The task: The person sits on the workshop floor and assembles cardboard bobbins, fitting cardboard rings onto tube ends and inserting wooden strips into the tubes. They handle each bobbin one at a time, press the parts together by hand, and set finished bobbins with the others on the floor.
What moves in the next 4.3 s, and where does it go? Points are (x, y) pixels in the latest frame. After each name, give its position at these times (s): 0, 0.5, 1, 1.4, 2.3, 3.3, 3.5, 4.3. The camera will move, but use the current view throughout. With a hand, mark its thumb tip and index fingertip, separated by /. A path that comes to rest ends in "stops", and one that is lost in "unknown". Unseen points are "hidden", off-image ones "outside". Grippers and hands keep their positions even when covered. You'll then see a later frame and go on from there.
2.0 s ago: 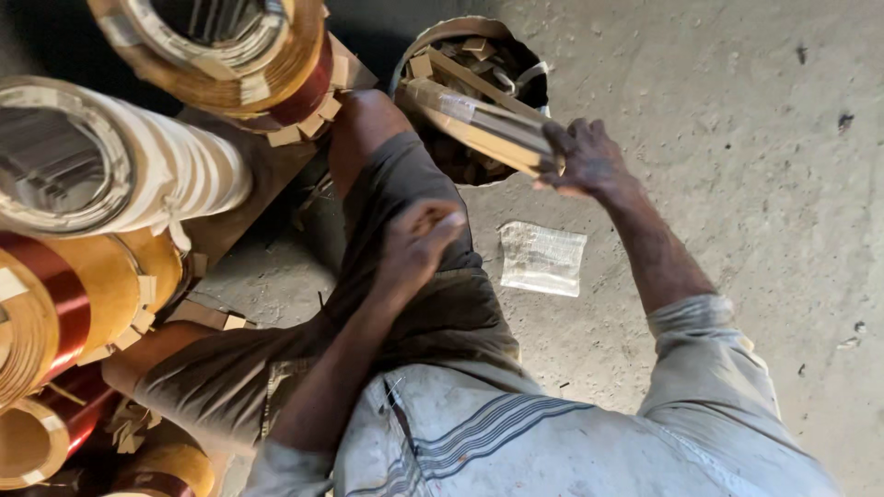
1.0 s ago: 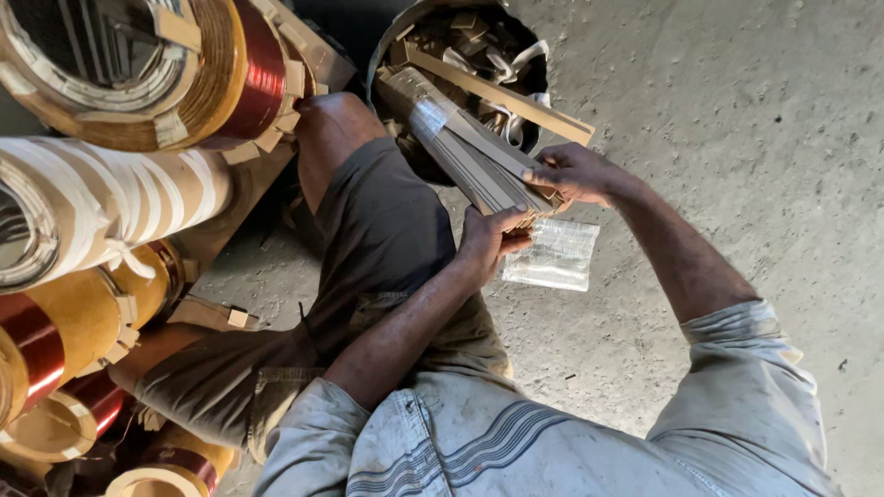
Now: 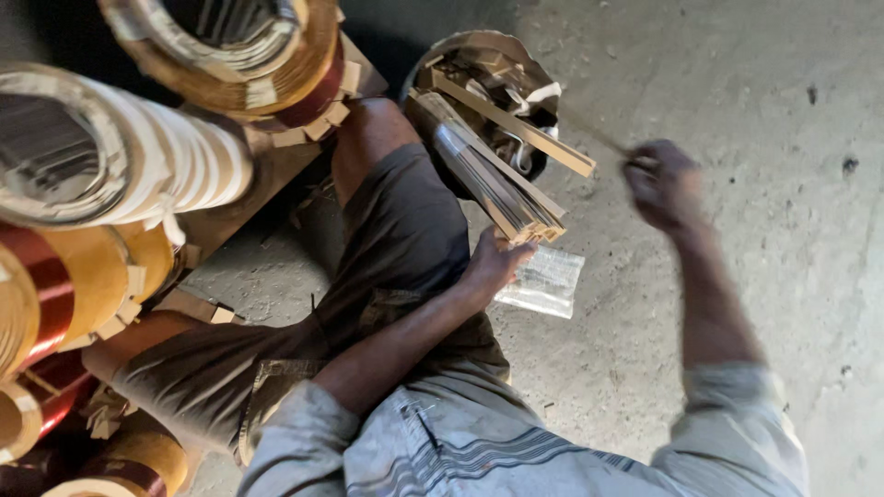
taped bundle of strips: (489, 173) (496, 195) stops
thin tan spacer strip: hidden hidden hidden hidden (432, 242) (329, 34) (308, 25) outside
small bunch of loose tan strips: (594, 134) (517, 113) (394, 315) (348, 381) (364, 357) stops
left hand: (533, 243)/(509, 232) (397, 295)/(412, 278) (190, 407)/(221, 308) (251, 432)/(251, 413) (264, 246)/(277, 260) (242, 170)/(261, 175) (250, 173)/(267, 178) (147, 204)/(135, 155)
right hand: (627, 158)/(633, 144) (557, 155)/(571, 144) (521, 323)/(520, 320) (437, 314)/(403, 316) (556, 258)/(554, 208) outside outside outside

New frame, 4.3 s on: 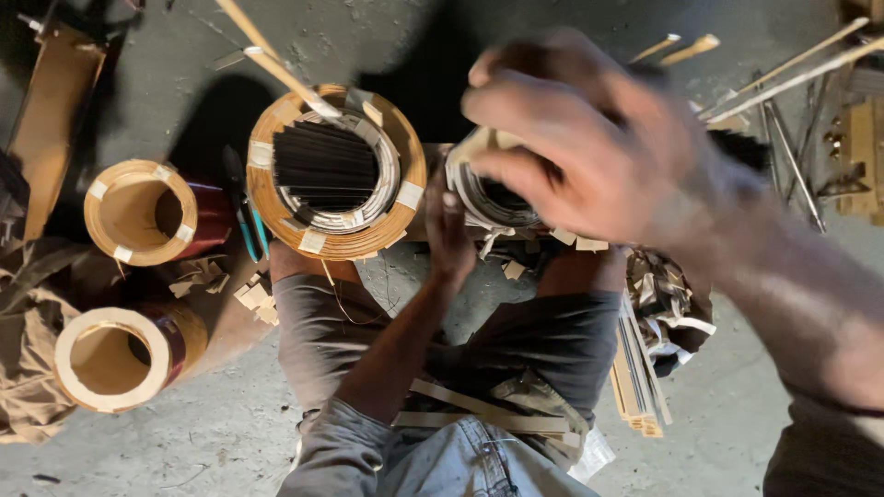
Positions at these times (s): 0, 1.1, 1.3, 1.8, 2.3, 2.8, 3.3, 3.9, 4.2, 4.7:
thin tan spacer strip: (477, 142) hidden hidden hidden hidden (465, 98) stops
thin tan spacer strip: hidden hidden hidden hidden hidden hidden hidden (506, 363) (581, 385) (682, 338)
small bunch of loose tan strips: (483, 417) (483, 417) (483, 417) (483, 417) (483, 417) (435, 405) (438, 397) (470, 408) stops
left hand: (443, 198)/(453, 161) (434, 167)/(440, 166) (426, 168)/(434, 165) (431, 165)/(437, 150) (432, 164)/(436, 154) (418, 160)/(428, 147) (389, 366)/(402, 347) (380, 302)/(388, 293) (419, 288)/(428, 285) (439, 232)/(455, 231)
right hand: (467, 169)/(483, 108) (489, 78)/(503, 99) (463, 71)/(484, 91) (444, 82)/(458, 89) (450, 79)/(459, 77) (478, 409)/(473, 380) (527, 429)/(531, 393) (630, 427)/(646, 412) (706, 468)/(713, 441) (789, 407)/(767, 373)

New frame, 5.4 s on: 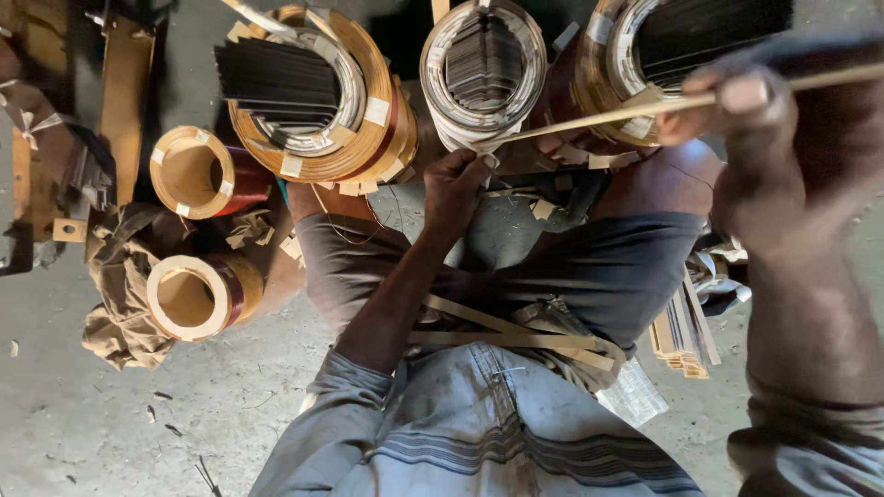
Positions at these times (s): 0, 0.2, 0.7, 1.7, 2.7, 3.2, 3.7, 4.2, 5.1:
thin tan spacer strip: (663, 106) (599, 87) (603, 48) hidden outside outside outside outside outside
left hand: (488, 158)/(490, 169) (489, 163)/(489, 175) (489, 184)/(488, 173) (549, 1)/(531, 6) (551, 12)/(521, 58) (516, 42)/(492, 62) (516, 71)/(501, 83) (513, 78)/(492, 102) outside
right hand: (760, 92)/(740, 68) (709, 41)/(703, 29) (535, 96)/(562, 91) (489, 173)/(491, 156) (533, 106)/(527, 95) (550, 98)/(532, 99) (545, 108)/(526, 114) (535, 108)/(518, 113) (532, 107)/(514, 104)

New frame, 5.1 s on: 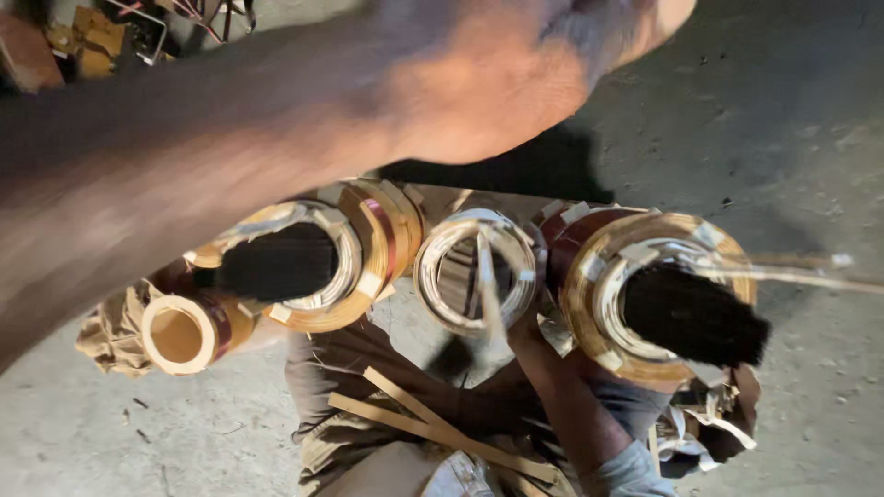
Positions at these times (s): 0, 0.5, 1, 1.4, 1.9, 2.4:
thin tan spacer strip: (460, 202) (460, 202) (431, 197) (436, 188) stops
thin tan spacer strip: (514, 251) (514, 251) (488, 191) (491, 183) stops
left hand: (643, 65)/(610, 72) (407, 268)/(382, 235) (462, 259)/(436, 218) (453, 264)/(453, 234) stops
right hand: (534, 251)/(522, 228) (548, 347)/(596, 287) (546, 282)/(576, 261) (543, 288)/(561, 269) (549, 280)/(561, 265) (542, 280)/(552, 266)

